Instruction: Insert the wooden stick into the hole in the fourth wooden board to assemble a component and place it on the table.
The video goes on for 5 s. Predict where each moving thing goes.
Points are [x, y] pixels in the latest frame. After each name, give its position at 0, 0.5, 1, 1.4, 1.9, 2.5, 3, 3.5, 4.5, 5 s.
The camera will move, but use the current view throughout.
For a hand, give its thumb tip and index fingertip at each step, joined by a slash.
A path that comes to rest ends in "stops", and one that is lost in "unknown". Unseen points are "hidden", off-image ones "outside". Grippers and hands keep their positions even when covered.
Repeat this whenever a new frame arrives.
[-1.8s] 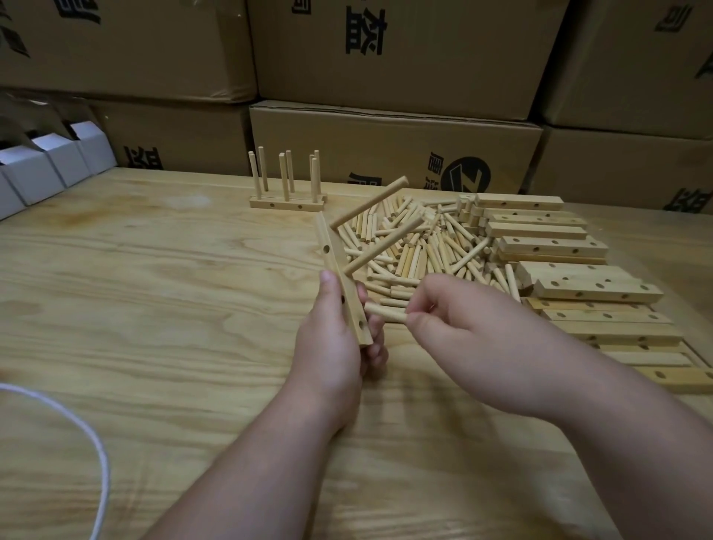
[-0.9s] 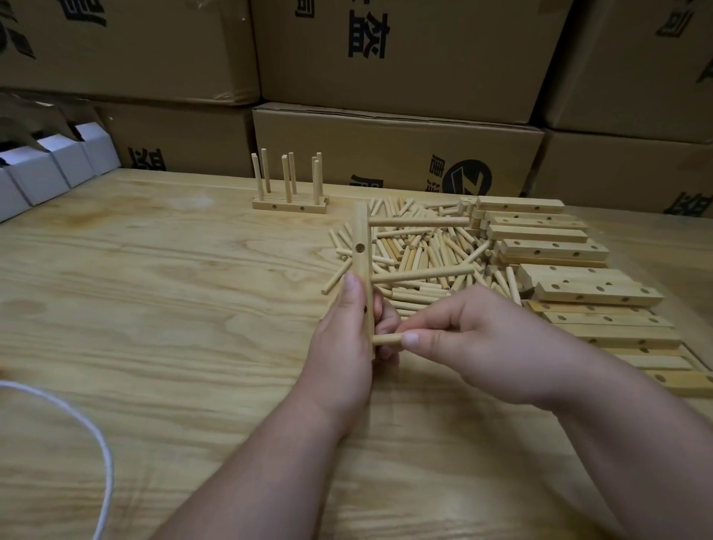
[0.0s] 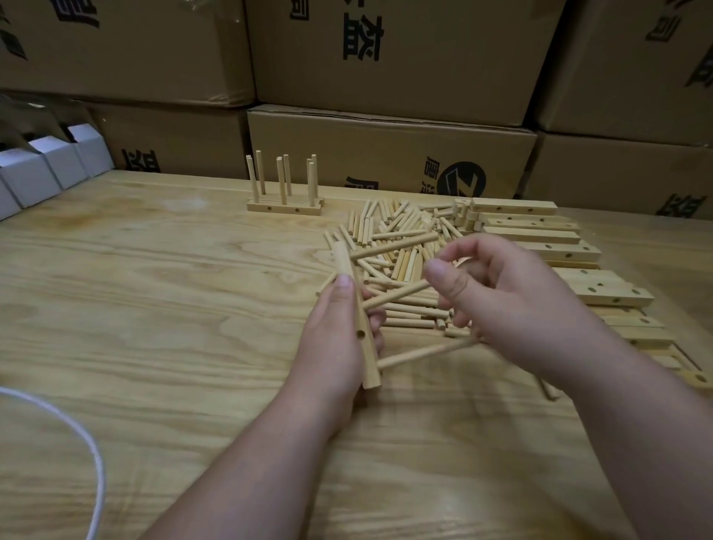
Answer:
drilled wooden bar: [359, 315] [360, 322] [380, 334] [379, 335] [376, 333] [347, 308] [315, 282] [283, 288] [313, 289] [263, 213]
wooden dowel: [428, 352] [416, 366] [442, 392] [444, 392] [441, 386] [422, 323] [382, 246] [326, 231] [367, 243] [297, 182]
wooden dowel: [403, 291] [400, 317] [421, 321] [408, 325] [406, 323] [391, 272] [321, 228] [270, 242] [311, 244] [260, 180]
left hand: [342, 272]/[376, 295] [345, 279]/[374, 309] [366, 284]/[397, 327] [367, 284]/[397, 323] [362, 283]/[396, 323] [323, 265]/[362, 281] [284, 268]/[321, 259] [206, 237]/[230, 240] [222, 240]/[227, 222] [226, 254]/[241, 232]
right hand: [431, 261]/[429, 266] [399, 315]/[410, 342] [402, 315]/[426, 348] [402, 309]/[413, 338] [394, 308]/[394, 325] [497, 200]/[459, 230] [363, 300]/[373, 288] [339, 284]/[338, 276] [360, 294]/[359, 288] [297, 215]/[302, 217]

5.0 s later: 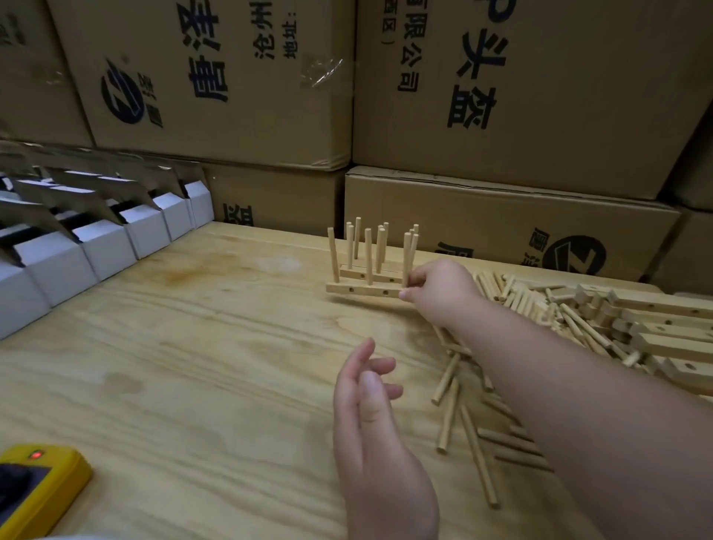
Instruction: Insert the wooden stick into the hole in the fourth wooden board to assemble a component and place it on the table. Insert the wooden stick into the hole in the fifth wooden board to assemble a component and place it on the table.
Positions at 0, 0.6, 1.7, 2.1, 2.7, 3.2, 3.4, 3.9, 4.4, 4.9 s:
darker drilled wooden bar: outside outside outside outside outside outside outside outside [574, 487] [554, 483]
wooden dowel: [369, 256] [377, 256] [384, 258] stops
left hand: [363, 371]/[374, 339] [395, 380]/[419, 355] [478, 403]/[509, 418] [465, 395]/[510, 433] [470, 396]/[524, 441] [499, 412]/[527, 440] [520, 424]/[539, 453] [581, 460]/[609, 473] [547, 435]/[552, 408] [529, 420]/[544, 405]
right hand: [400, 292]/[404, 293] [402, 289]/[410, 295] [620, 535]/[617, 536] outside [689, 536]/outside outside outside outside [669, 498]/[654, 496] [631, 511]/[615, 515]

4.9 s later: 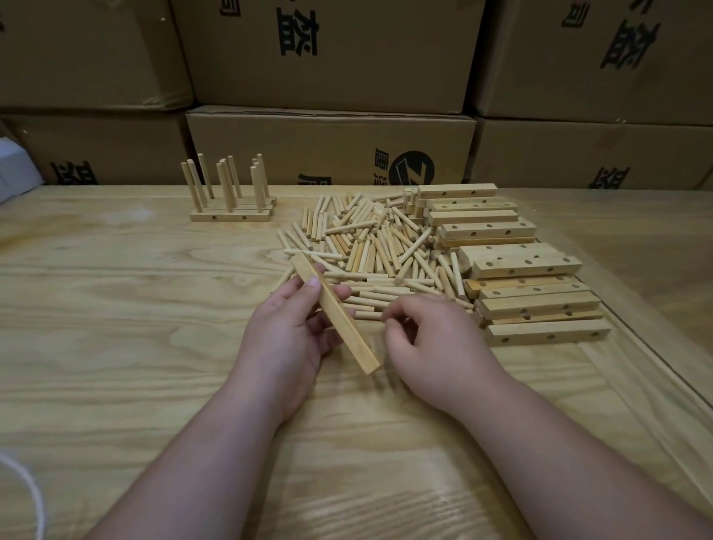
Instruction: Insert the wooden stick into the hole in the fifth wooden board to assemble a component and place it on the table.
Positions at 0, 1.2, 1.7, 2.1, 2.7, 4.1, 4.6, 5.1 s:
darker drilled wooden bar: [336, 314] [315, 328] [318, 328] [319, 329] [326, 335] [316, 294] [317, 331] [319, 358]
wooden dowel: hidden [378, 333] [378, 331] [374, 301] [375, 281] hidden [378, 285] [373, 274]
wooden dowel: hidden hidden hidden hidden [409, 304] [407, 325] [421, 309] [438, 301]
left hand: [317, 276]/[331, 265] [302, 275]/[315, 259] [305, 272]/[318, 266] [307, 272]/[316, 255] [320, 276]/[334, 261] [281, 255]/[334, 267] [296, 275]/[314, 279] [298, 269]/[329, 293]
right hand: [389, 318]/[381, 325] [371, 325]/[383, 319] [374, 324]/[384, 320] [382, 304]/[369, 294] [378, 299]/[372, 285] [354, 328]/[365, 322] [382, 299]/[382, 288] [403, 285]/[394, 273]

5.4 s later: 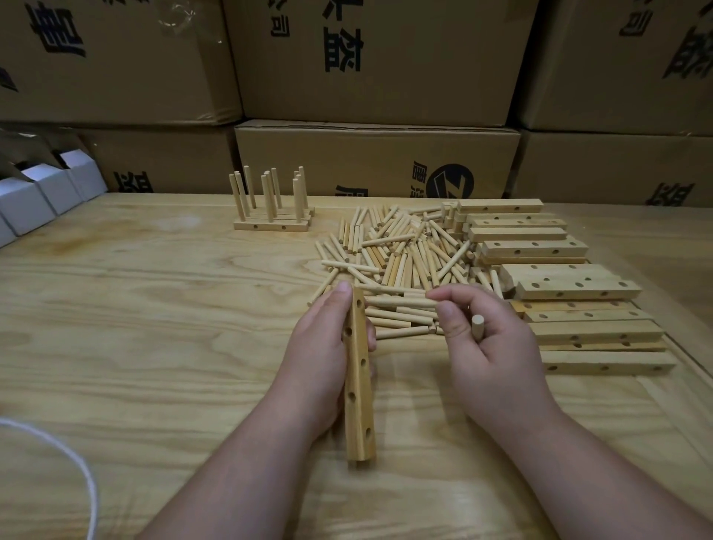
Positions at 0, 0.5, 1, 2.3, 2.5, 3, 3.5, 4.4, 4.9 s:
darker drilled wooden bar: [359, 374] [352, 379] [351, 381] [352, 328] [352, 329] [345, 326] [345, 326] stops
wooden dowel: [405, 302] [401, 311] [402, 314] [396, 265] [395, 266] [387, 261] [390, 265] [410, 276] [401, 268]
wooden dowel: [478, 327] [464, 335] [463, 330] [444, 298] [434, 278] [400, 307] [403, 319] [411, 334] [403, 319]
left hand: [345, 279]/[366, 313] [361, 281]/[368, 310] [360, 282]/[370, 308] [339, 283]/[377, 293] [340, 282]/[378, 294] [334, 279]/[371, 290] [334, 279]/[371, 289] [349, 285]/[386, 295] [341, 282]/[379, 293]
right hand: [439, 305]/[426, 300] [430, 311]/[414, 305] [427, 313]/[413, 315] [444, 312]/[423, 309] [437, 302]/[421, 286] [416, 323]/[405, 309] [418, 329]/[406, 317] [413, 327]/[412, 332] [442, 300]/[421, 295]

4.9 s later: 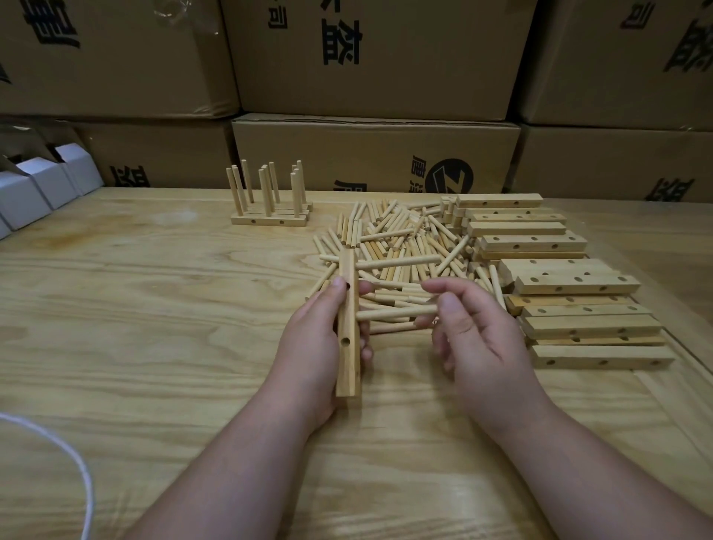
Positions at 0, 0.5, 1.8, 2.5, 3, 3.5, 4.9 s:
darker drilled wooden bar: [348, 323] [339, 318] [339, 319] [323, 310] [325, 310] [327, 310] [332, 306]
wooden dowel: [399, 262] [382, 254] [383, 255] [345, 235] [362, 244] [366, 244] [351, 231]
wooden dowel: [401, 313] [392, 301] [392, 302] [363, 280] [372, 289] [376, 292] [374, 276]
wooden dowel: [399, 327] [399, 327] [400, 351] [397, 331] [389, 350] [388, 350] [393, 325]
left hand: [339, 276]/[377, 287] [328, 274]/[365, 283] [328, 272]/[368, 281] [303, 267]/[340, 266] [309, 268]/[343, 268] [311, 268]/[346, 269] [316, 263]/[335, 265]
right hand: [441, 294]/[420, 289] [402, 339]/[391, 329] [397, 345]/[394, 331] [410, 329]/[401, 330] [396, 348]/[394, 350] [394, 343]/[381, 343] [394, 334]/[397, 338]

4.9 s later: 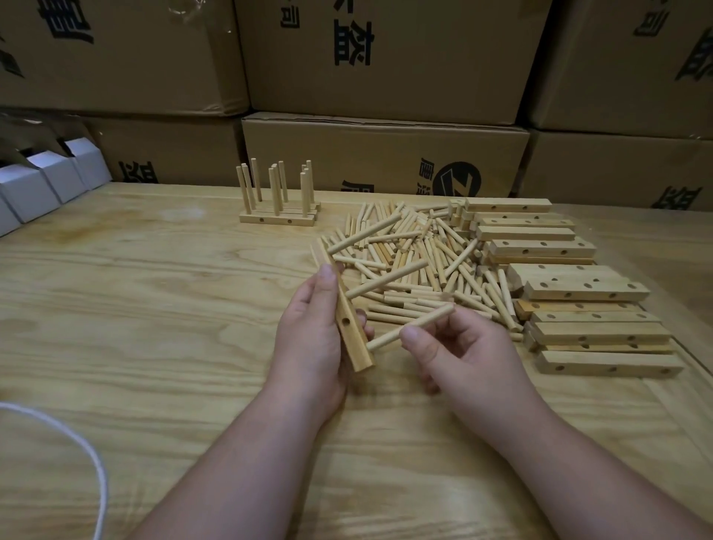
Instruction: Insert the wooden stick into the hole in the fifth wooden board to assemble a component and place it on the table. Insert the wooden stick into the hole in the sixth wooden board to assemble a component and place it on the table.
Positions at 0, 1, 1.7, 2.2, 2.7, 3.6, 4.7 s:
darker drilled wooden bar: [343, 306] [259, 232] [274, 223] stops
pale drilled wooden bar: [609, 364] [609, 364] [609, 364] [609, 364] [609, 364] [450, 349] [330, 307]
wooden dowel: [364, 233] [221, 199] [242, 196] stops
wooden dowel: [387, 278] [258, 199] [272, 196] stops
wooden dowel: [410, 327] [293, 202] [304, 197] stops
left hand: [330, 264]/[347, 266] [263, 281]/[293, 273] [272, 281]/[304, 274] [289, 278]/[304, 273] [306, 275]/[317, 272] [317, 276]/[333, 273] [324, 270]/[342, 281]
right hand: [408, 336]/[409, 341] [292, 235]/[300, 234] [307, 221]/[306, 228] [341, 269]/[340, 273] [494, 335]/[516, 375] [468, 353]/[458, 348] [407, 315]/[400, 299]

